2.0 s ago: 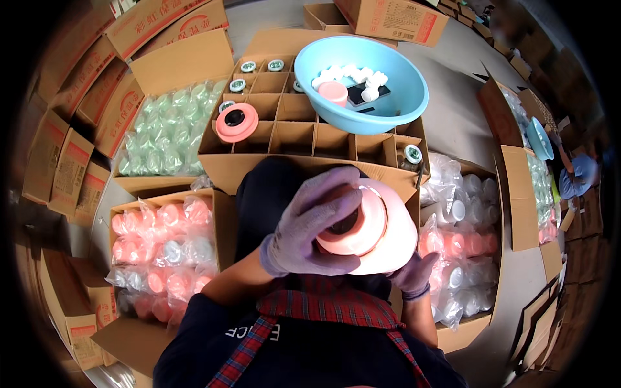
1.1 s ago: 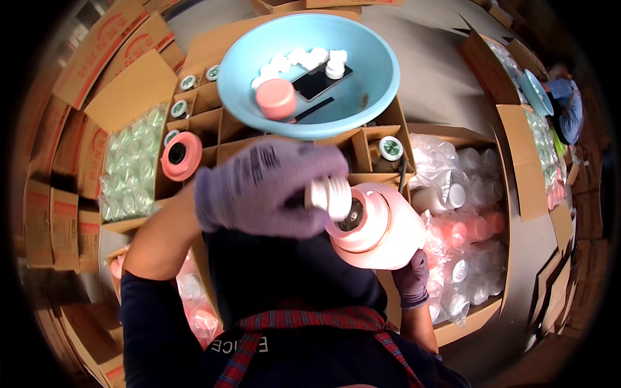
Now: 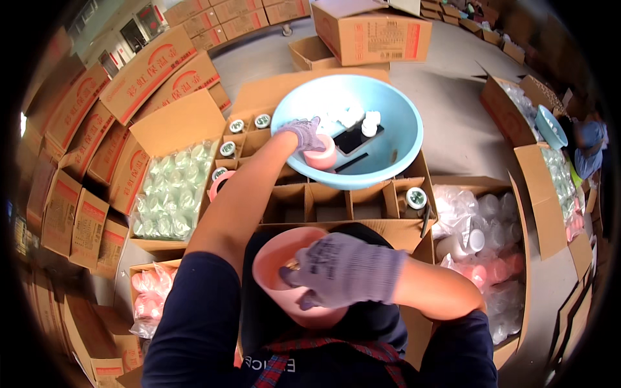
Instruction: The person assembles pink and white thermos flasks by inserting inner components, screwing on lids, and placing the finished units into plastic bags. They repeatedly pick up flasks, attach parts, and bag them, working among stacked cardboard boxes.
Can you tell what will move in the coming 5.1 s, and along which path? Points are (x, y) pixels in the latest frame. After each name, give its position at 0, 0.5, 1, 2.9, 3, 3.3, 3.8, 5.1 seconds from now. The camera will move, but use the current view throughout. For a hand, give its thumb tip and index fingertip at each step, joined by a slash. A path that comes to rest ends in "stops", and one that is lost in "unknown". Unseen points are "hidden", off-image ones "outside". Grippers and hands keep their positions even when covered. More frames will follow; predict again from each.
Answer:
pink thermos body: (296, 279) (322, 294) (331, 311) (325, 310) (327, 310) (327, 300) (325, 299) (332, 315)
pink cup lid: (320, 152) (341, 145) (341, 220) (393, 146) stops
pink base cap with black center: (220, 185) (220, 185) (220, 185) (336, 268) (336, 270) (332, 261) (333, 260) (345, 281)
left hand: (325, 143)/(315, 117) (346, 151)/(340, 118) (333, 273)/(347, 213) (305, 284)/(327, 271) (305, 285)/(329, 272) (288, 234)/(298, 214) (288, 232)/(300, 209) (332, 275)/(359, 246)
right hand: (307, 303)/(295, 277) (330, 289)/(339, 273) (390, 208)/(365, 179) (371, 283)/(351, 270) (370, 283)/(351, 272) (355, 350)/(357, 285) (336, 325)/(344, 261) (364, 305)/(362, 278)

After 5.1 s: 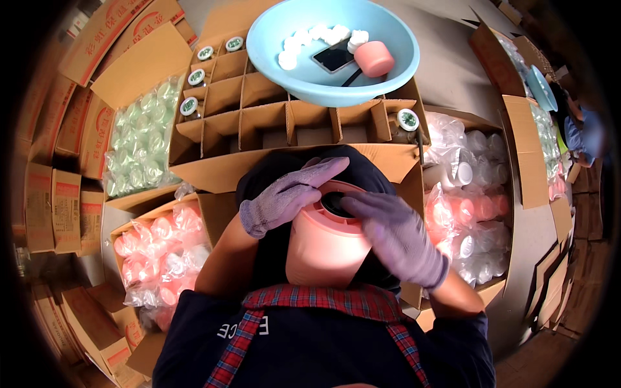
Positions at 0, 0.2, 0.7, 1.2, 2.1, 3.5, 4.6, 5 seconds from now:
pink thermos body: (326, 247) (329, 265) (326, 261) (314, 267) (311, 277) (334, 279) (295, 213) (304, 208)
pink cup lid: (374, 59) (374, 59) (374, 59) (374, 59) (374, 59) (374, 59) (374, 59) (355, 42)
pink base cap with black center: (336, 206) (346, 238) (359, 250) (347, 272) (352, 285) (372, 285) (284, 168) hidden
pronged wooden wrench: hidden hidden hidden (410, 261) (365, 307) (382, 276) (400, 129) hidden
left hand: (318, 200)/(344, 164) (317, 178)/(324, 139) (302, 239)/(304, 228) (332, 222)/(330, 226) (356, 239)/(345, 244) (335, 293)/(321, 268) (276, 249)/(274, 238) (284, 240)/(270, 228)
right hand: (363, 232)/(354, 201) (364, 248)/(349, 232) (391, 169)/(400, 157) (422, 263)/(421, 254) (385, 322)/(382, 311) (389, 286)/(378, 279) (416, 101)/(428, 90) (355, 57)/(366, 21)

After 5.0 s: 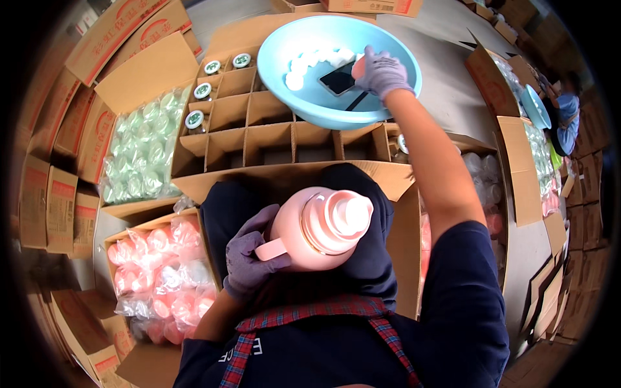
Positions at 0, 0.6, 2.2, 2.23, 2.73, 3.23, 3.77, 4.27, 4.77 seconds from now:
pink thermos body: (310, 231) (323, 273) (333, 257) (332, 257) (328, 272) (316, 279) (319, 280) (332, 278) (332, 278)
pink cup lid: (362, 69) (351, 267) (354, 189) (350, 187) (352, 210) (328, 220) (311, 219) (340, 219) (340, 219)
clear plastic bag: hidden hidden (121, 303) (121, 303) (125, 291) (129, 303) (165, 222) (344, 170) (336, 97)
left hand: (291, 261)/(276, 249) (309, 292)/(296, 285) (125, 260)/(125, 258) (122, 261)/(120, 257) (139, 264)/(126, 256) (110, 285)/(110, 287) (133, 199)/(143, 197) (357, 0)/(347, 23) (282, 141)/(258, 91)
right hand: (361, 84)/(373, 48) (343, 269)/(333, 243) (371, 182)/(371, 159) (373, 182)/(369, 157) (374, 220)/(356, 178) (350, 237)/(331, 194) (326, 232)/(321, 193) (358, 221)/(361, 149) (348, 68)/(351, 64)

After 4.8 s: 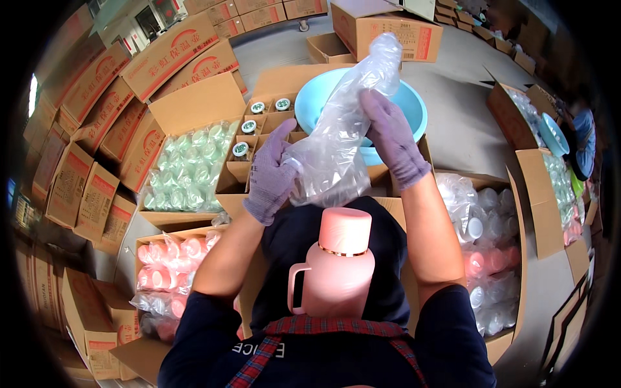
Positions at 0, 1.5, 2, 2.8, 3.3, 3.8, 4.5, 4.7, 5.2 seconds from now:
pink thermos body: (336, 282) (338, 284) (477, 259) (447, 231) stops
pink cup lid: (344, 231) (364, 233) (479, 303) hidden hidden hidden hidden hidden hidden
clear plastic bag: (340, 131) (347, 248) (477, 259) (449, 227) stops
white thermos body: (456, 229) (456, 229) (456, 229) (456, 229) (456, 229) (467, 226) (322, 249) stops
gray base cap with black center: hidden hidden hidden hidden hidden hidden (318, 202) (323, 210) (328, 212)
white cup lid: (472, 229) (472, 229) (472, 229) (472, 229) (472, 229) (480, 211) (330, 309) (325, 310) hidden
left hand: (304, 165)/(289, 129) (317, 300)/(318, 266) (350, 284)/(364, 268) (380, 269)/(386, 264) (381, 269)/(386, 265) (381, 268)/(391, 262) (305, 206)/(306, 200) (318, 222)/(318, 204) (297, 218)/(314, 202)
right hand: (348, 110)/(355, 108) (348, 262)/(334, 243) (493, 254)/(497, 238) (434, 223)/(433, 223) (477, 237)/(475, 236) (483, 246)/(482, 247) (373, 250)/(366, 237) (357, 204)/(364, 176) (372, 150)/(368, 139)

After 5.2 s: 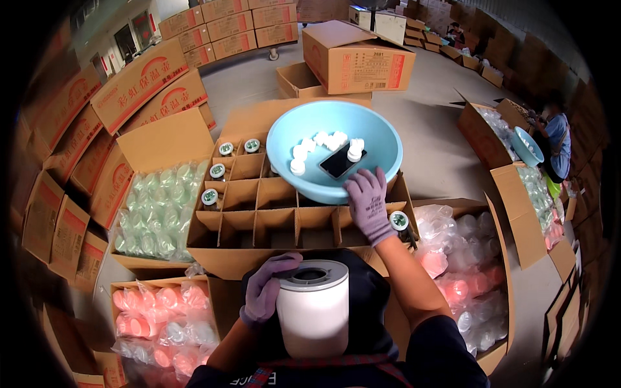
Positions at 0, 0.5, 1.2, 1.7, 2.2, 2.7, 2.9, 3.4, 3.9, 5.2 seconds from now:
white thermos body: (313, 315) (314, 314) (315, 321) (311, 307) (311, 307) (311, 307) (315, 311) (203, 269) (305, 284) (298, 275)
gray base cap with black center: (310, 275) (311, 276) (317, 272) (276, 215) (273, 215) (251, 208) stops
white cup lid: hidden hidden hidden hidden hidden hidden hidden (356, 280) (328, 205) (335, 208)
thin black blade: (347, 161) (347, 161) (347, 161) (347, 161) (347, 161) (347, 161) (347, 161) (347, 161) (347, 161) (352, 174)
left hand: (278, 280)/(294, 263) (268, 278)/(276, 258) (288, 300)/(292, 243) (270, 218)/(269, 198) (274, 224)/(265, 199) (241, 210)/(226, 199) (285, 336)/(288, 297) (162, 278)/(165, 277) (279, 275)/(274, 272) (269, 280)/(271, 271)
right hand: (349, 196)/(346, 186) (358, 274)/(357, 247) (347, 269)/(336, 233) (292, 218)/(297, 193) (285, 211)/(288, 212) (354, 255)/(354, 228) (359, 323)/(359, 293) (340, 303)/(359, 265) (322, 224)/(332, 190) (358, 176)/(357, 174)

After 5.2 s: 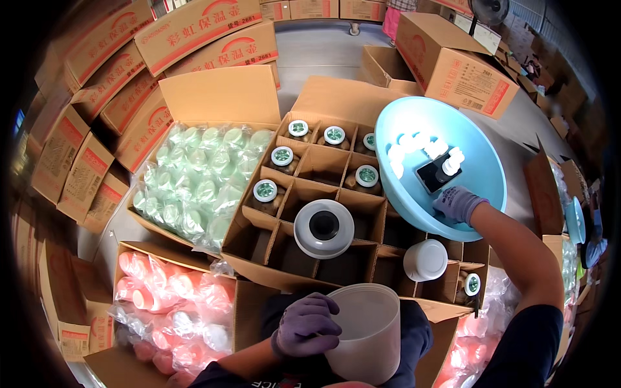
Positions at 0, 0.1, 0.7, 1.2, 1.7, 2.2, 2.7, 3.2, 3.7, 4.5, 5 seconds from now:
white thermos body: (363, 333) (364, 334) (345, 318) outside outside outside (358, 387) (360, 371) (366, 371) (366, 371) outside
thin black blade: (438, 207) (440, 205) (439, 297) outside outside outside outside (458, 195) (435, 212) hidden hidden
silver glass liner: (268, 196) (268, 196) (268, 196) (268, 196) (268, 196) (268, 196) (268, 196) (268, 196) (265, 191) (437, 299) (442, 359)
left hand: (332, 340)/(337, 331) (333, 340)/(339, 331) (305, 293)/(326, 276) outside outside outside outside outside (267, 193)/(258, 169) (377, 339)/(389, 284) outside/(356, 360)
right hand: (445, 213)/(444, 209) (447, 212)/(445, 209) outside/(439, 375) outside outside outside outside (475, 213)/(472, 203) (453, 257)/(456, 238) (472, 309)/(468, 256) (458, 371)/(463, 323)

